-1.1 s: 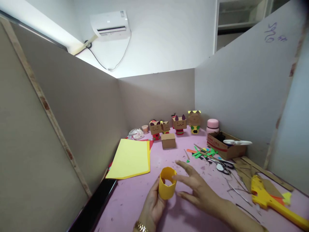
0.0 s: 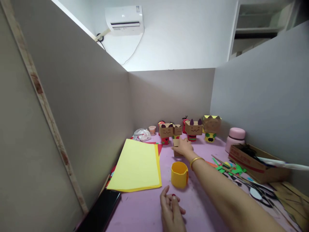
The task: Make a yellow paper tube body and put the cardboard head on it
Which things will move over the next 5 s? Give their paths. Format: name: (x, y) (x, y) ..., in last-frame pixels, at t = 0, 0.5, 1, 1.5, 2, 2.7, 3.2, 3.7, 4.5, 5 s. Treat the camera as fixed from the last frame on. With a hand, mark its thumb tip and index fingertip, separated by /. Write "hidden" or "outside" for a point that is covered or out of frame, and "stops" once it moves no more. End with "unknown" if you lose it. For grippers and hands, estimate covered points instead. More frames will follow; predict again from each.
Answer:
yellow paper tube: (180, 175) (180, 175) (180, 175) (180, 175) (180, 175) (186, 171) (186, 172) (184, 173) (181, 174) (181, 174)
plain cardboard box head: (179, 149) (187, 158) (179, 163) (178, 163) (206, 157) (216, 153) (220, 152) (220, 150) (197, 158) (180, 159)
left hand: (171, 194)/(168, 188) (173, 195)/(170, 188) (173, 196)/(173, 190) (174, 196)/(173, 189) (169, 194)/(170, 188) (180, 172)/(181, 174) (191, 166)/(186, 163) (192, 165)/(187, 161) (166, 183)/(169, 197) (166, 183)/(170, 198)
right hand: (176, 143)/(179, 138) (193, 158)/(187, 138) (181, 169)/(177, 146) (178, 169)/(176, 144) (213, 155)/(214, 138) (229, 151)/(225, 136) (231, 150)/(227, 137) (233, 148)/(228, 136) (200, 156)/(201, 144) (177, 159)/(181, 146)

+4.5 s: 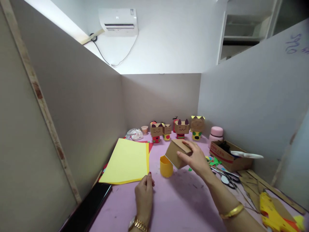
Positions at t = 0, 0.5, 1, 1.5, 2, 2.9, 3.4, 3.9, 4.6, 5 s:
plain cardboard box head: (178, 153) (165, 155) (166, 154) (168, 151) (168, 151) (167, 151) (167, 151) (166, 151) (167, 154) (167, 154)
left hand: (151, 174)/(153, 186) (150, 175)/(153, 187) (151, 174)/(153, 187) (148, 172)/(151, 179) (168, 162)/(151, 145) (167, 159)/(150, 141) (166, 161)/(151, 143) (166, 158)/(150, 142) (154, 174)/(144, 159) (138, 178)/(137, 167)
right hand: (178, 151)/(181, 141) (161, 154)/(165, 144) (171, 145)/(173, 139) (187, 172)/(185, 168) (188, 172)/(183, 171) (186, 173)/(181, 175) (185, 174)/(180, 175) (185, 174)/(180, 176) (184, 175)/(180, 178) (184, 177)/(180, 180)

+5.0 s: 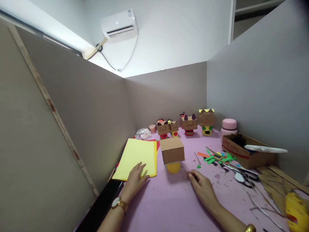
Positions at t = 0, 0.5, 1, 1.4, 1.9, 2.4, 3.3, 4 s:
left hand: (146, 174)/(145, 164) (153, 173)/(152, 166) (151, 172)/(150, 170) (152, 180)/(148, 165) (145, 170)/(148, 169) (144, 176)/(147, 165) (139, 172)/(143, 166) (135, 177)/(141, 165)
right hand: (190, 174)/(187, 177) (189, 174)/(187, 177) (180, 181)/(178, 181) (153, 170)/(153, 171) (153, 169)/(152, 171) (148, 174)/(146, 169) (146, 182)/(141, 180) (145, 182)/(140, 181)

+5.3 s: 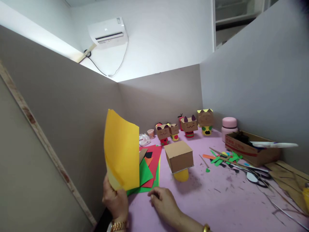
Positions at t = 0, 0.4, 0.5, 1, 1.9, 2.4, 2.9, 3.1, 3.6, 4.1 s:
stack of yellow paper sheets: (122, 151) (133, 160) (135, 162) (135, 166) (136, 170) stops

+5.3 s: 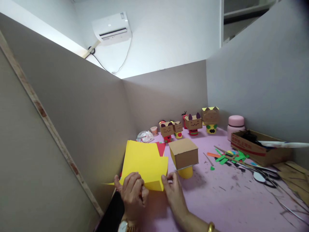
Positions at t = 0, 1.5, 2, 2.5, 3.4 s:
single yellow paper sheet: (146, 177) hidden outside outside outside
left hand: (141, 186)/(145, 186) (160, 190)/(154, 176) unknown

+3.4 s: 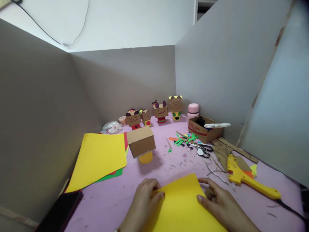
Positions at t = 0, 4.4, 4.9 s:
single yellow paper sheet: (182, 207) hidden (176, 201)

